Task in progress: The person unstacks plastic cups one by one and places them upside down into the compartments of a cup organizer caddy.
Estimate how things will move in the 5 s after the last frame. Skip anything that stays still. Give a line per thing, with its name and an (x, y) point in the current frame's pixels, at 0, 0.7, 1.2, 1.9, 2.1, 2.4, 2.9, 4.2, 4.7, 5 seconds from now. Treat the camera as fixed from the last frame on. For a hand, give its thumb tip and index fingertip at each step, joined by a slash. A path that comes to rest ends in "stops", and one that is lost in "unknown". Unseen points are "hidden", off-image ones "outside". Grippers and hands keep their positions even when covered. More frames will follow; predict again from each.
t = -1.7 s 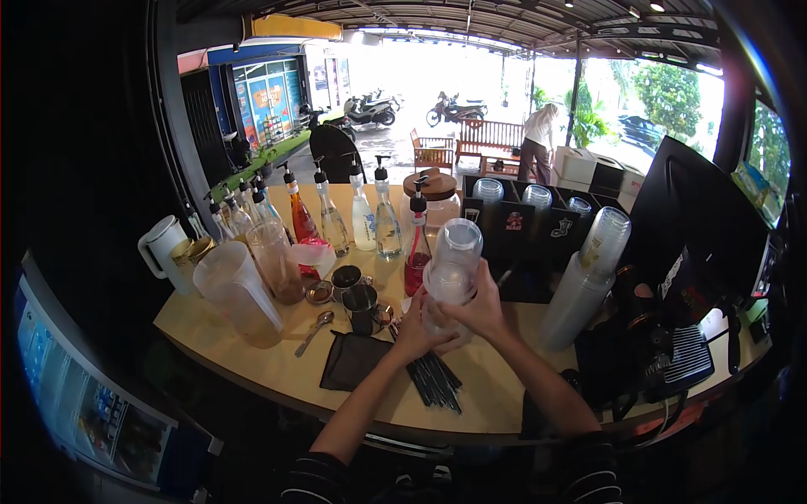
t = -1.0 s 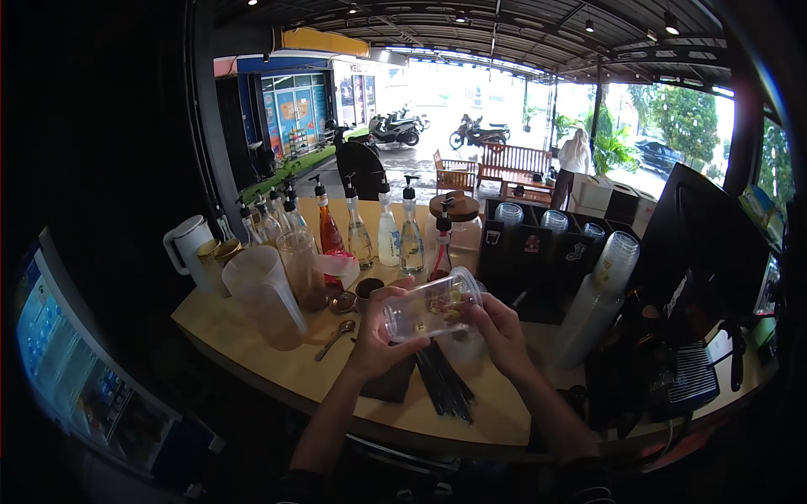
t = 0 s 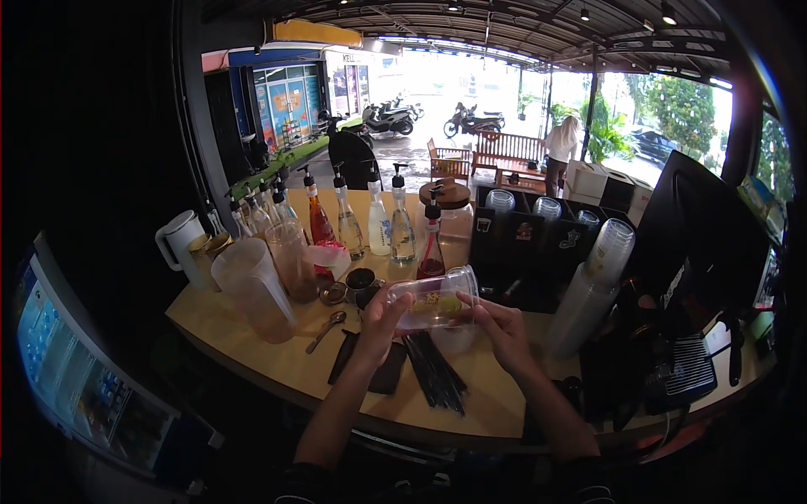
clear plastic cup with yellow logo: (432, 300) (457, 279) (546, 255) (593, 197) (593, 197) (591, 211) (590, 215) stops
tall stack of plastic cups: (590, 290) (590, 290) (590, 290) (590, 290) (590, 290) (590, 290) (590, 290) (541, 279) (581, 299) (600, 306)
left hand: (406, 294)/(410, 284) (445, 279)/(434, 262) (553, 290)/(534, 223) (531, 257)/(533, 213) (531, 260)/(531, 214) (530, 260)/(534, 211) (531, 260)/(533, 212) (561, 300)/(531, 248) (591, 321)/(573, 270) (606, 329)/(592, 279)
right hand: (475, 307)/(459, 293) (490, 310)/(476, 297) (538, 275)/(552, 220) (592, 198)/(590, 173) (590, 207)/(587, 188) (590, 215)/(587, 201) (588, 224)/(585, 206) (588, 253)/(599, 231) (583, 337)/(611, 307) (595, 345)/(623, 320)

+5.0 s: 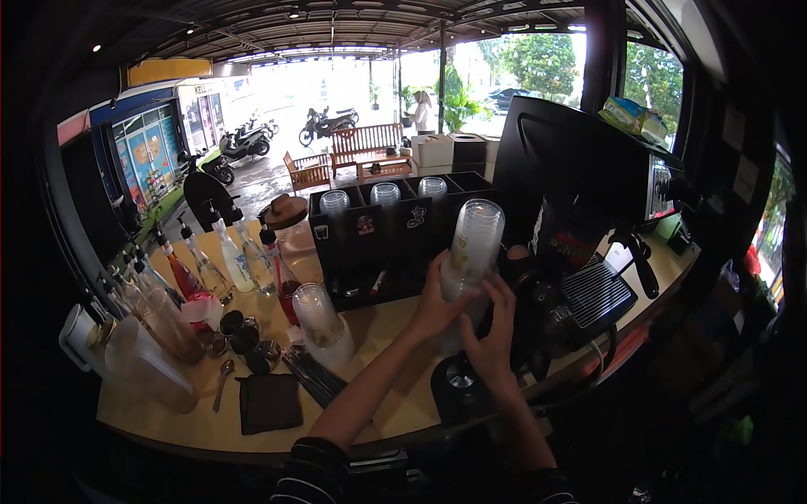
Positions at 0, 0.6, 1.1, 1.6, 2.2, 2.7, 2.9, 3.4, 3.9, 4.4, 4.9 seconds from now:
clear plastic cup with yellow logo: (315, 310) (315, 310) (314, 313) (314, 300) (228, 352) (251, 388) (265, 393) (259, 396) (260, 390) stops
short stack of plastic cups: (324, 330) (324, 330) (322, 344) (324, 347) (326, 334) stops
left hand: (477, 295)/(445, 250) (314, 341)/(308, 329) (334, 361)/(290, 315) (342, 355)/(294, 315) (242, 390)/(200, 336) (253, 414)/(223, 370) (270, 427)/(241, 387) (249, 406)/(239, 378) (242, 388)/(249, 380) (257, 409)/(237, 371) (247, 379)/(250, 371)
right hand: (467, 316)/(487, 282) (348, 354)/(353, 321) (317, 357)/(324, 297) (312, 344)/(324, 289) (273, 361)/(272, 309) (286, 383)/(273, 371) (302, 371)/(287, 368) (308, 411)/(293, 398) (300, 389)/(284, 380) (310, 401)/(294, 389) (297, 387)/(287, 375)

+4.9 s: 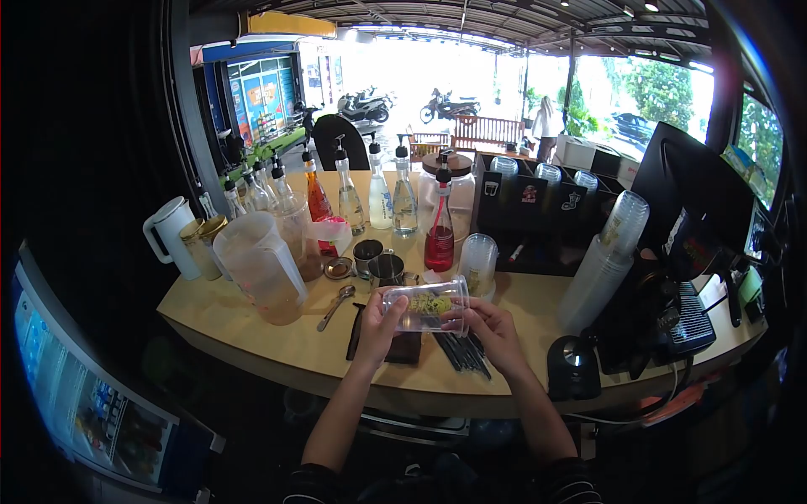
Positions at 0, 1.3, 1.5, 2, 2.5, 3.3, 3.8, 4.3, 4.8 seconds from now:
clear plastic cup with yellow logo: (425, 307) (452, 260) (507, 226) (513, 138) (504, 156) (500, 166) stops
left hand: (400, 296)/(400, 291) (465, 271)/(435, 236) (519, 258)/(492, 205) (503, 187)/(491, 161) (496, 198)/(494, 170) (498, 199)/(495, 168) (472, 276)/(455, 235) (484, 303)/(465, 257) (483, 306)/(472, 265)
right hand: (466, 310)/(452, 299) (489, 300)/(500, 269) (512, 244)/(532, 187) (506, 133)/(519, 106) (498, 161)/(502, 136) (492, 170)/(501, 152) (488, 227)/(513, 193) (462, 301)/(496, 250) (462, 299)/(486, 262)

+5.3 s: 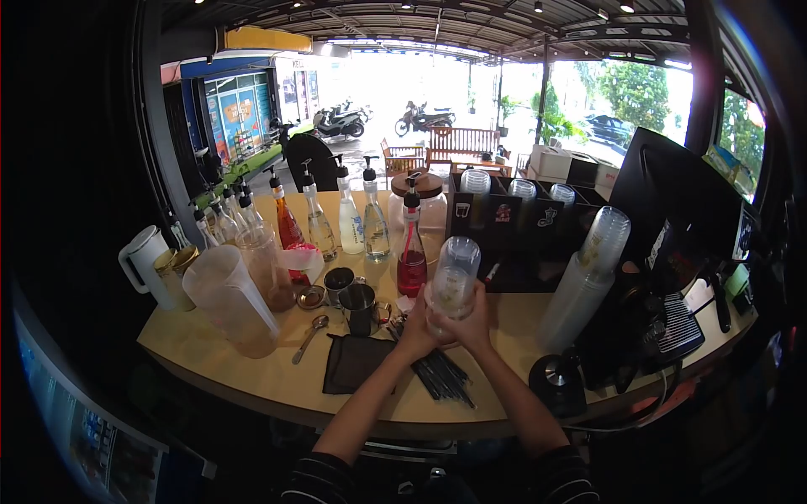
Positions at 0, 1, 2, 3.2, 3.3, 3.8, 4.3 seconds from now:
clear plastic cup with yellow logo: (454, 275) (406, 342) (413, 346) (533, 159) (531, 165) (523, 181) (521, 189)
short stack of plastic cups: (444, 320) (451, 306) stops
left hand: (461, 336)/(428, 280) (399, 363)/(375, 315) (409, 356)/(384, 313) (489, 225)/(473, 185) (484, 228)/(469, 190) (483, 240)/(469, 194) (482, 239)/(470, 194)
right hand: (436, 314)/(464, 280) (457, 342)/(445, 345) (458, 342)/(443, 338) (526, 156)/(541, 122) (524, 158)/(536, 129) (513, 188)/(514, 168) (512, 194)/(517, 178)

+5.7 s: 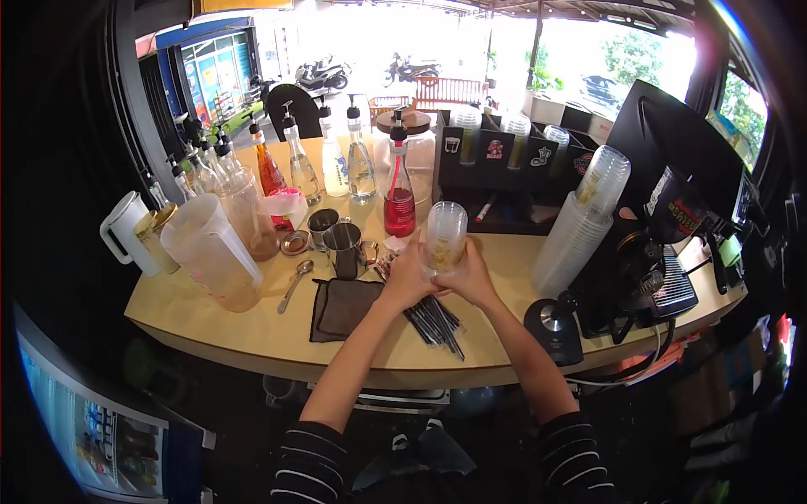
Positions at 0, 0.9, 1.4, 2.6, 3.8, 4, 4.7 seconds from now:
clear plastic cup with yellow logo: (445, 236) (458, 196) (393, 216) (421, 244) (412, 232) (423, 221) (560, 90)
short stack of plastic cups: (443, 266) (448, 257) (449, 249) stops
left hand: (446, 289)/(420, 228) (453, 285)/(423, 225) (369, 210)/(363, 194) (410, 280)/(392, 224) (419, 241)/(405, 216) (441, 240)/(411, 204) (546, 144)/(525, 94)
right hand: (433, 280)/(452, 238) (446, 240)/(476, 194) (441, 259)/(455, 202) (474, 236)/(454, 225) (444, 275)/(427, 256) (453, 277)/(446, 248) (556, 93)/(568, 51)

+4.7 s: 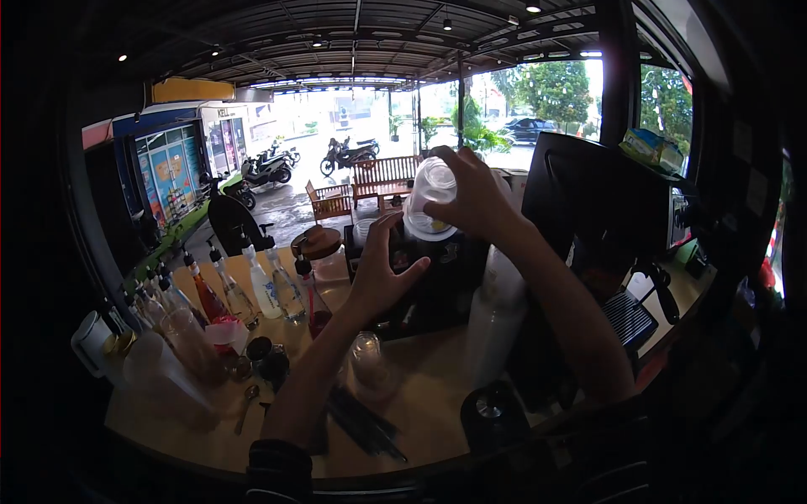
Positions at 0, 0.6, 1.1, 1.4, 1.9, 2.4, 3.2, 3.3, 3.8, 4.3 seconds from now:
clear plastic cup with yellow logo: (432, 199) (465, 203) (464, 220) stops
clear plastic cup with yellow logo: (368, 358) (368, 358) (368, 358) (368, 358) (368, 358) (368, 358) (388, 352) (384, 348) (346, 343) (303, 380)
short stack of plastic cups: (372, 370) (372, 370) (372, 370) (372, 370) (372, 370) (372, 370) (382, 381) (381, 382) (341, 414) (341, 414)
left hand: (427, 261)/(399, 214) (421, 280)/(405, 234) (419, 284)/(406, 234) unknown
right hand: (428, 204)/(435, 151) (462, 209)/(459, 182) (469, 222)/(464, 209) (469, 224)/(463, 211) (467, 209)/(467, 200) (388, 387)/(379, 337) (376, 392)/(395, 353) (375, 389)/(394, 349) (374, 375)/(376, 322) (340, 394)/(326, 379)

